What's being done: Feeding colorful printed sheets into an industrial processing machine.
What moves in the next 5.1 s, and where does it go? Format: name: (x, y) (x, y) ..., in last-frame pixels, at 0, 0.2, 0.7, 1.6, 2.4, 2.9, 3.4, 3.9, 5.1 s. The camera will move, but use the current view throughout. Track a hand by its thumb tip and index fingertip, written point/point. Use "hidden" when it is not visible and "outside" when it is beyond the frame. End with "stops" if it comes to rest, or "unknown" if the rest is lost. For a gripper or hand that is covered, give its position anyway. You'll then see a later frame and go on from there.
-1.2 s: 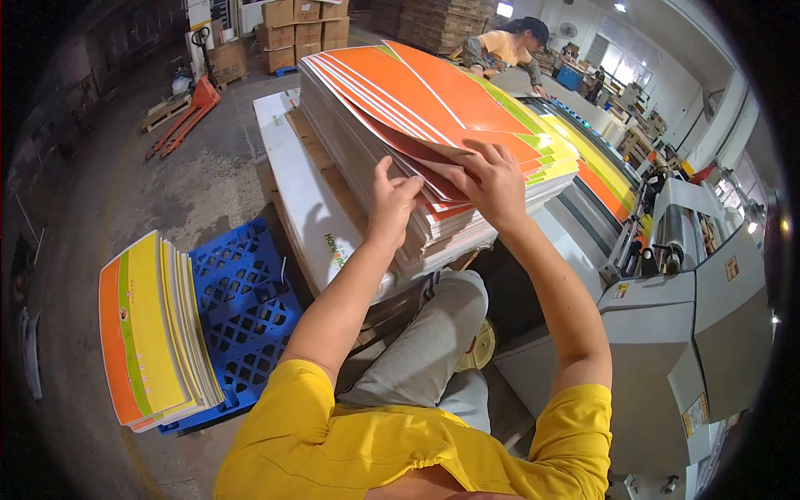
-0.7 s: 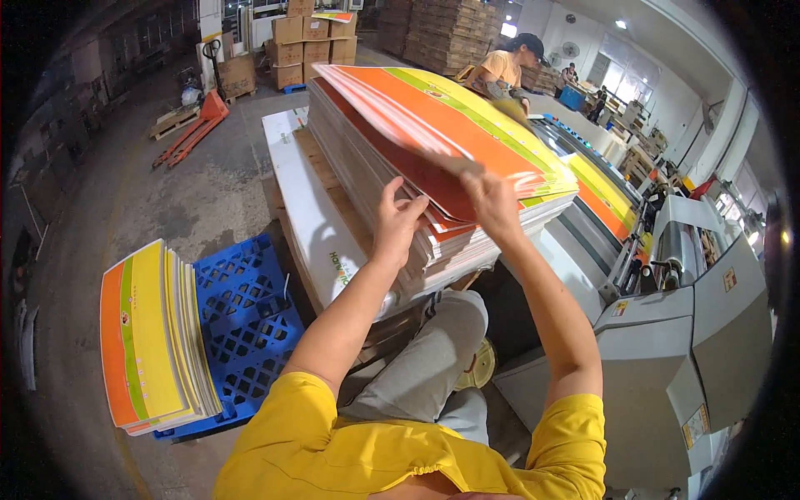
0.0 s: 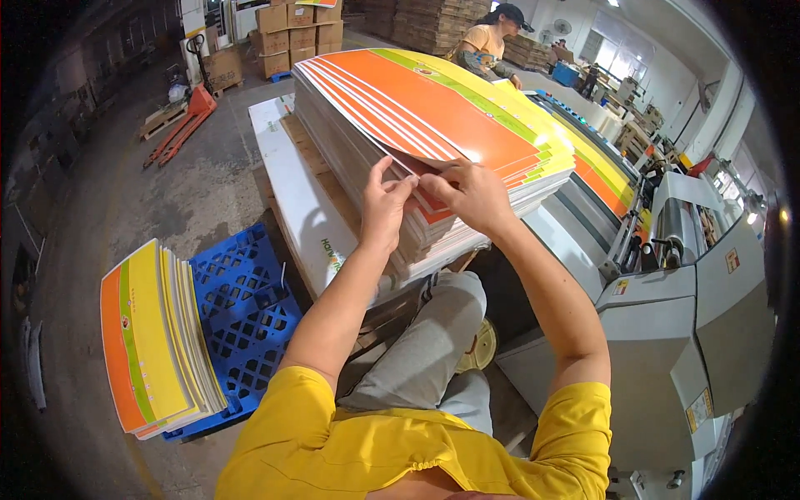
bunch of orange, green and yellow printed sheets: (438, 106) (437, 106) (437, 97) (439, 108) (437, 108) (438, 107) (437, 107) (442, 98) (461, 118)
left hand: (414, 176)/(394, 160) (413, 172)/(397, 161) (422, 187)/(426, 198) (423, 179)/(423, 169) (408, 180)/(387, 165) (412, 176)/(397, 163) (414, 178)/(407, 163) (417, 179)/(427, 186) (382, 169)/(387, 172)
right hand: (440, 178)/(444, 182) (439, 171)/(449, 178) (484, 125)/(465, 136) (449, 177)/(447, 167) (455, 186)/(443, 168) (432, 187)/(442, 178) (441, 172)/(449, 173) (491, 117)/(470, 127) (415, 248)/(416, 235)

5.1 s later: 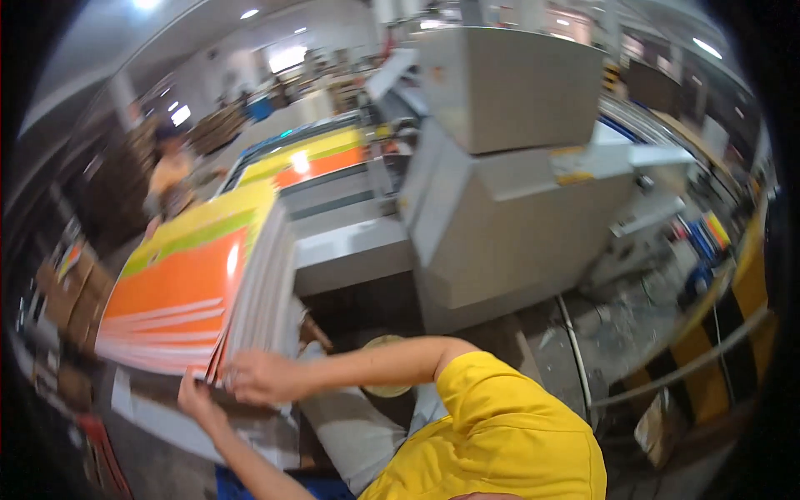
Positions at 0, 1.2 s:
bunch of orange, green and yellow printed sheets: (188, 275) (193, 259)
left hand: (187, 370)/(192, 367) (161, 334)/(159, 334)
right hand: (243, 399)/(236, 389) (346, 454)/(338, 447)

